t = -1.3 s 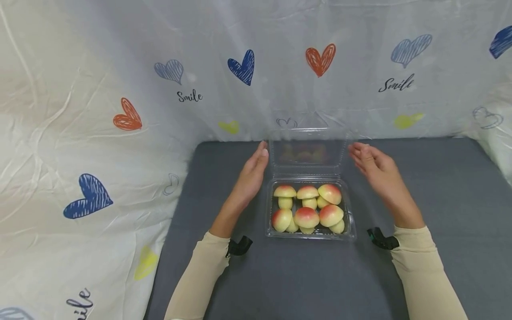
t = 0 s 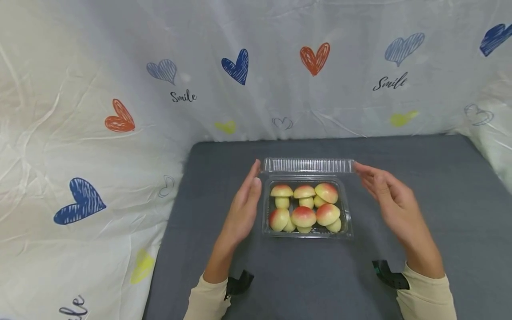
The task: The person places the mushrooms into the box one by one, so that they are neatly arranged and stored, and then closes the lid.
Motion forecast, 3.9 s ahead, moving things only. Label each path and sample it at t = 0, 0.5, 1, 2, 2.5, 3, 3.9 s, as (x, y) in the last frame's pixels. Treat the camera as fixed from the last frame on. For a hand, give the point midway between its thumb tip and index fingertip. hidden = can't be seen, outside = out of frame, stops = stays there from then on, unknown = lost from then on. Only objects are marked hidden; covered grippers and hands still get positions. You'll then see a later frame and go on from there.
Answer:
clear plastic hinged box lid: (307, 166) (308, 182) (308, 195) (307, 205) stops
left hand: (257, 170) (258, 187) (260, 201) (262, 220) (265, 231) stops
right hand: (365, 173) (364, 198) (358, 215) (351, 224) (350, 227) (345, 236) (346, 235)

